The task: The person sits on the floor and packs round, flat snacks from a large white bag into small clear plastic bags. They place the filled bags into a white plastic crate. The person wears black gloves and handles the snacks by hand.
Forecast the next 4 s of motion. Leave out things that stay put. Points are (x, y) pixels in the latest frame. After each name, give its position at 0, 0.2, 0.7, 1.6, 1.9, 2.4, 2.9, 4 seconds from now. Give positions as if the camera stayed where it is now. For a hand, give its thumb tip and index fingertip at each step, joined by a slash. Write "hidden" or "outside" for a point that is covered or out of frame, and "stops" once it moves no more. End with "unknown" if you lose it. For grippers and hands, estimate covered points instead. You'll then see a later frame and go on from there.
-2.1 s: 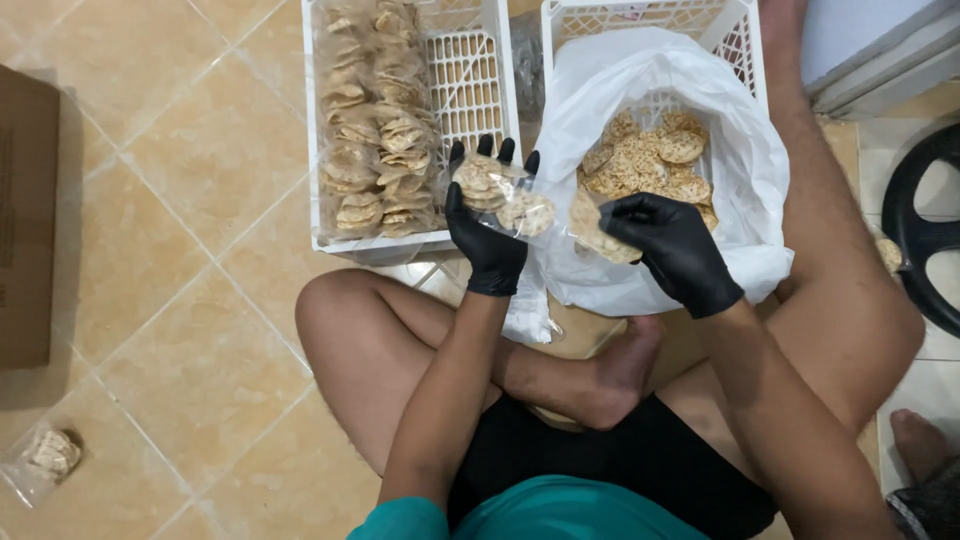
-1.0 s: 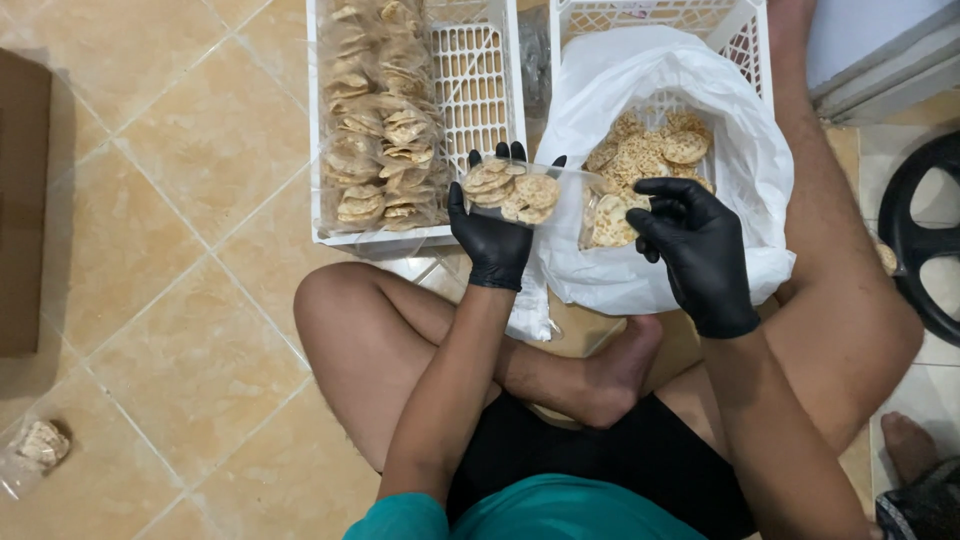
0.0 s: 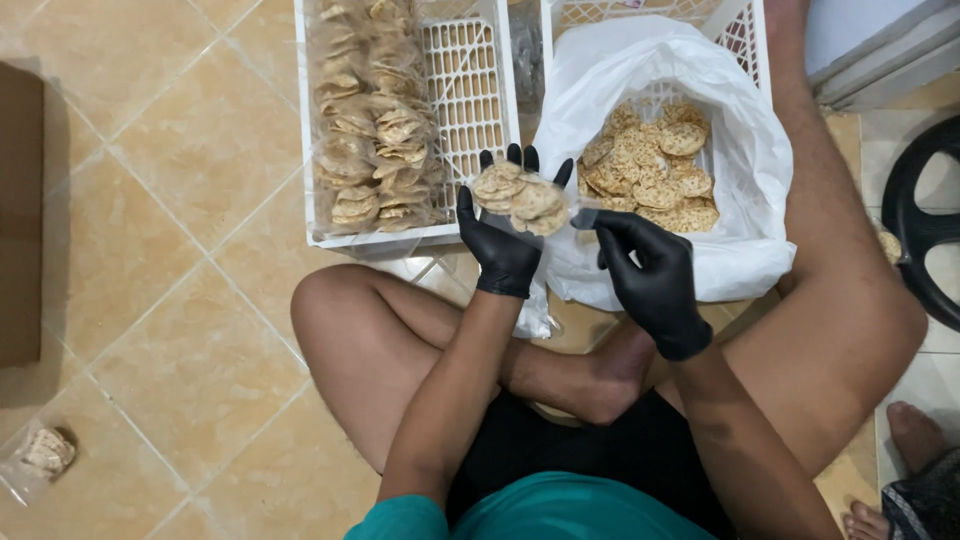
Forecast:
clear plastic bag of round snacks: (525, 199) (525, 201) (525, 205) (521, 190) (520, 181) (536, 181) (543, 181) (580, 173)
round flat snack: hidden hidden hidden hidden (615, 141) (638, 184) (602, 205) hidden
left hand: (458, 173)/(499, 149) (459, 166)/(502, 138) (466, 154)/(514, 137) (468, 154)/(497, 134) (519, 170)/(507, 126) (488, 148)/(500, 135) (476, 149)/(479, 126) (516, 169)/(522, 140)
right hand: (589, 225)/(577, 219) (556, 279)/(567, 222) (547, 271)/(524, 245) (599, 161)/(575, 145) (610, 151)/(610, 126) (647, 188)/(649, 177) (618, 199)/(619, 187) (652, 160)/(654, 153)

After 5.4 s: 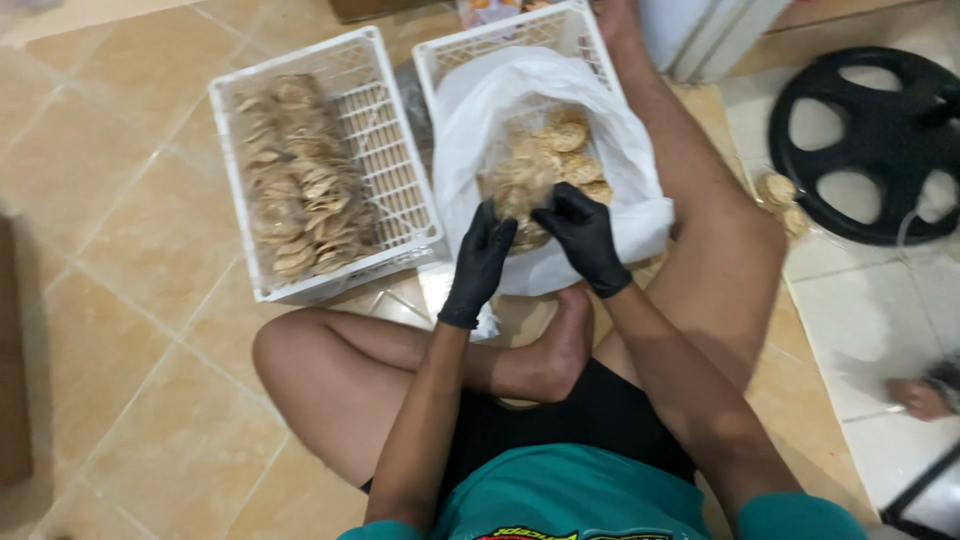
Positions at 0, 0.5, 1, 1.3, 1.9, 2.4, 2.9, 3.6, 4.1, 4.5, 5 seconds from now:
clear plastic bag of round snacks: (521, 187) (503, 198) (497, 200) (500, 206) (500, 227) (404, 209) (354, 228) (366, 235) (364, 242) (392, 231) (392, 231)
left hand: (519, 216)/(510, 193) (510, 222)/(488, 193) (510, 224)/(486, 196) (502, 222)/(484, 200) (523, 243)/(494, 206) (416, 228)/(388, 186) (365, 228)/(360, 212) (365, 249)/(362, 246) (382, 259)/(370, 234) (421, 228)/(422, 210) (460, 230)/(469, 212)
right hand: (537, 214)/(547, 201) (516, 225)/(525, 202) (516, 226)/(520, 210) (513, 227)/(521, 207) (522, 213)/(522, 211) (410, 193)/(426, 204) (390, 220)/(384, 221) (397, 229)/(389, 235) (390, 228)/(387, 233) (552, 161)/(537, 162) (472, 324)/(482, 315)

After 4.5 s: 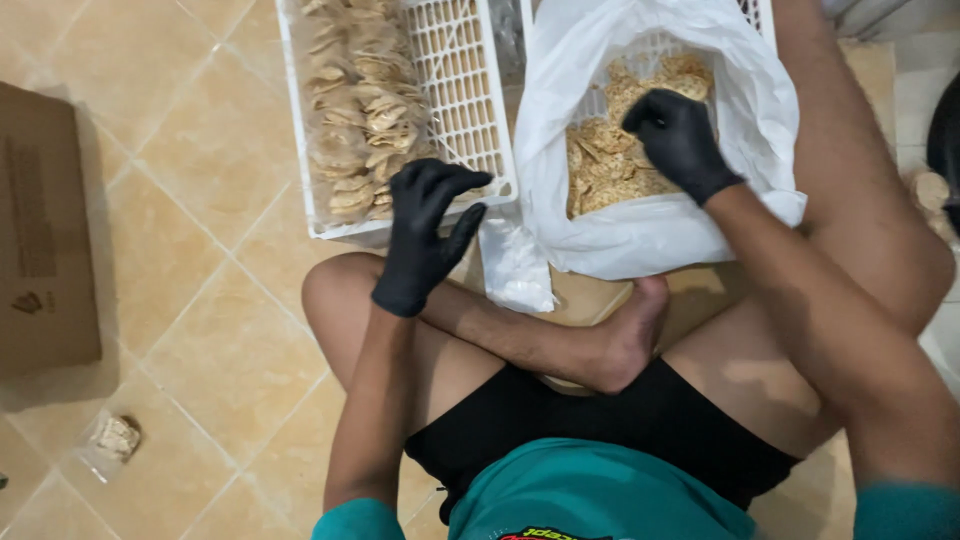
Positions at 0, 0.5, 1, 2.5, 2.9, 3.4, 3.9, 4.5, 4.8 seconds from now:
small clear plastic bag: hidden hidden hidden (514, 241) (514, 253) (528, 266) (537, 261) (564, 214) (557, 206)
left hand: (482, 200)/(487, 178) (526, 203)/(540, 186) (506, 240)/(521, 231) (507, 279)/(504, 279) (511, 297)/(503, 290) (522, 264)/(518, 248) (525, 255)/(522, 244) (565, 240)/(551, 216) (576, 235)/(549, 186)
right hand: (645, 126)/(627, 125) (516, 296)/(527, 288) (508, 295)/(515, 291) (533, 297)/(534, 291) (531, 303)/(538, 299) (542, 241)/(534, 239) (549, 240)/(556, 246) (565, 197)/(592, 202) (563, 206)/(563, 215)

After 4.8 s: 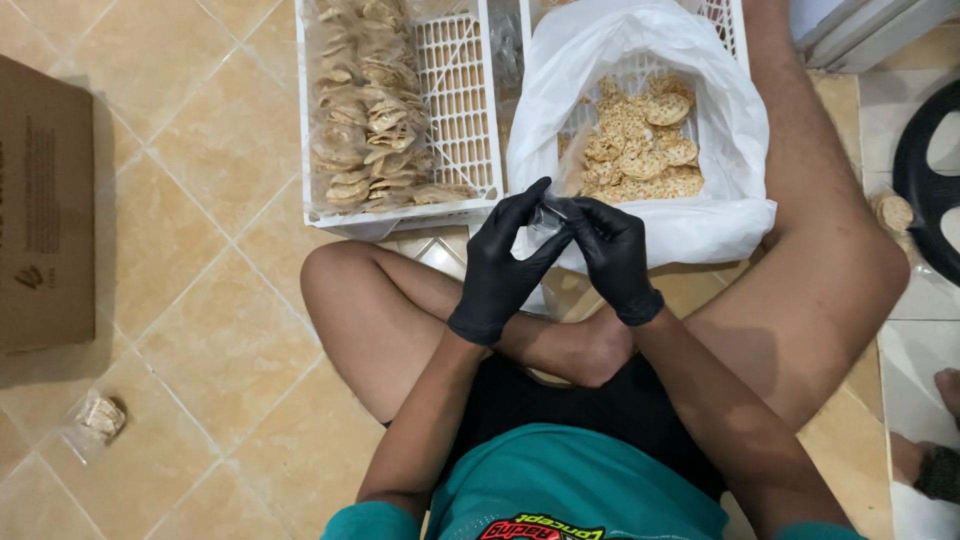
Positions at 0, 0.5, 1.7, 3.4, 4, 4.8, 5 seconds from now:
small clear plastic bag: (552, 202) (544, 212) (554, 197) (568, 162) (545, 223) (554, 233) (552, 223)
left hand: (569, 230)/(545, 182) (526, 212)/(527, 201) (542, 208)/(539, 190) (573, 219)/(487, 176) (547, 195)/(527, 167) (558, 224)/(551, 191) (547, 188)/(554, 171)
right hand: (558, 204)/(557, 212) (556, 215)/(572, 228) (569, 223)/(558, 190) (565, 218)/(579, 202) (547, 267)/(543, 228) (531, 269)/(510, 219) (521, 268)/(523, 198)

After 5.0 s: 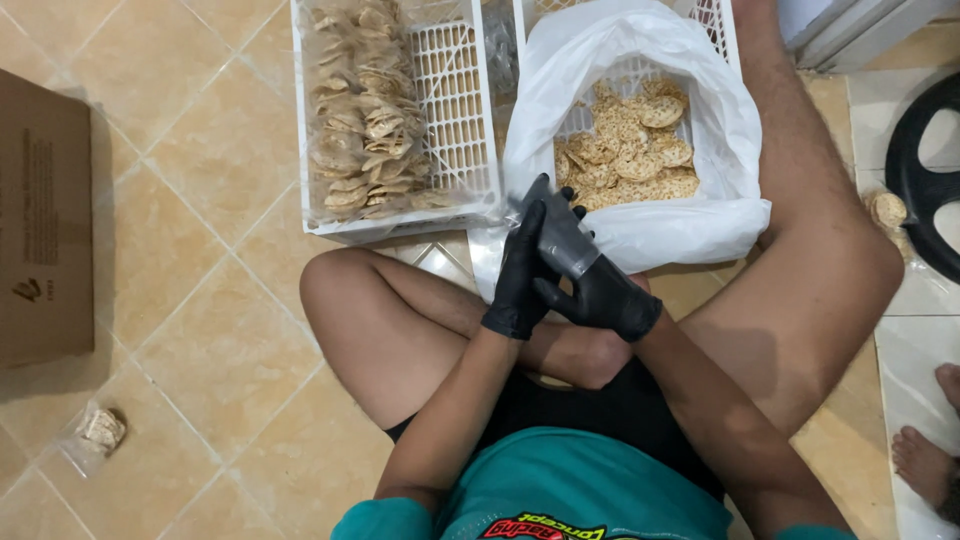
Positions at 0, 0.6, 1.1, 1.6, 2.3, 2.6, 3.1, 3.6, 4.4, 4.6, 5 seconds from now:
small clear plastic bag: (552, 233) (533, 179) (506, 158) (503, 157) (489, 166) (487, 165) (504, 174) (539, 193) (550, 185) (543, 187) (529, 187)
round flat snack: hidden hidden hidden hidden (645, 171) (641, 193) (561, 205) (523, 170) (520, 175) (501, 171) (485, 171)
left hand: (546, 198)/(553, 180) (533, 143)/(531, 132) (519, 133)/(523, 128) (507, 135)/(508, 134) (492, 140)/(497, 132) (492, 143)/(497, 137) (519, 153)/(528, 144) (514, 150)/(541, 140) (485, 150)/(507, 130) (471, 143)/(487, 126) (457, 150)/(457, 131)
right hand: (521, 279)/(522, 208) (574, 226)/(579, 212) (692, 177)/(680, 160) (676, 206)/(679, 184) (653, 160)/(657, 143) (626, 185)/(646, 186) (583, 209)/(585, 205) (572, 173)/(582, 171) (614, 172)/(616, 173) (686, 161)/(680, 159) (619, 232)/(633, 203)

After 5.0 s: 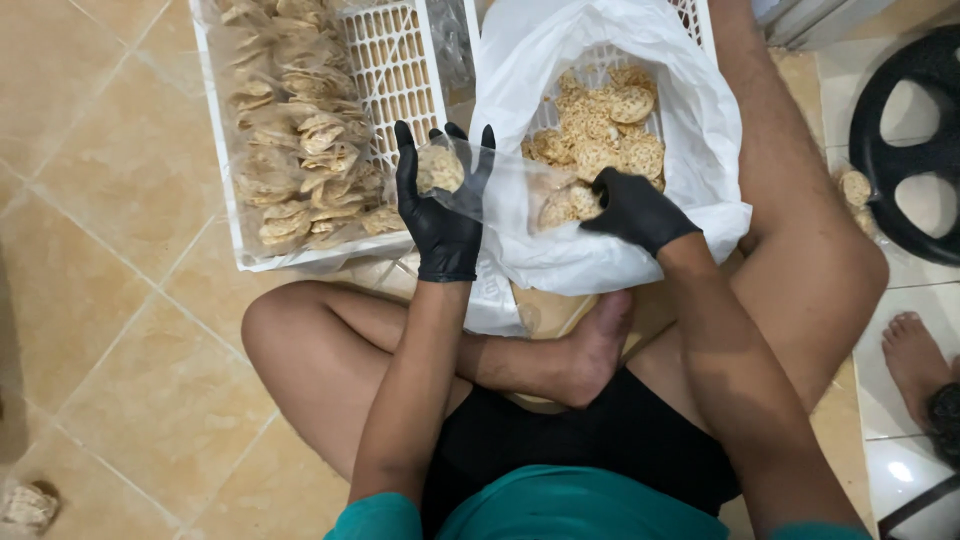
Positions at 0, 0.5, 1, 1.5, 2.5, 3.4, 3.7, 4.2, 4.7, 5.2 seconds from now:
small clear plastic bag: (487, 183) (475, 171) (481, 170) (492, 181) (519, 203) (485, 183) (484, 186) (494, 174) (507, 164) (528, 195)
round flat snack: hidden (600, 154) (597, 151) (552, 191) (503, 181) hidden hidden hidden hidden hidden
round flat snack: hidden hidden hidden hidden hidden hidden hidden (636, 147) (639, 198) (567, 204)
left hand: (403, 148)/(402, 124) (393, 145)/(390, 126) (398, 140)/(395, 127) (424, 143)/(416, 134) (457, 147)/(481, 129) (420, 145)/(443, 119) (425, 153)/(431, 136) (431, 146)/(448, 134) (442, 142)/(462, 129) (470, 152)/(472, 142)
right hand: (585, 222)/(598, 189) (611, 156)/(615, 134) (617, 149)/(624, 131) (571, 195)/(584, 196) (550, 225)/(541, 199) (643, 135)/(644, 105) (629, 105)/(631, 97) (646, 135)/(667, 126) (667, 191)/(694, 195) (584, 206)/(596, 218)

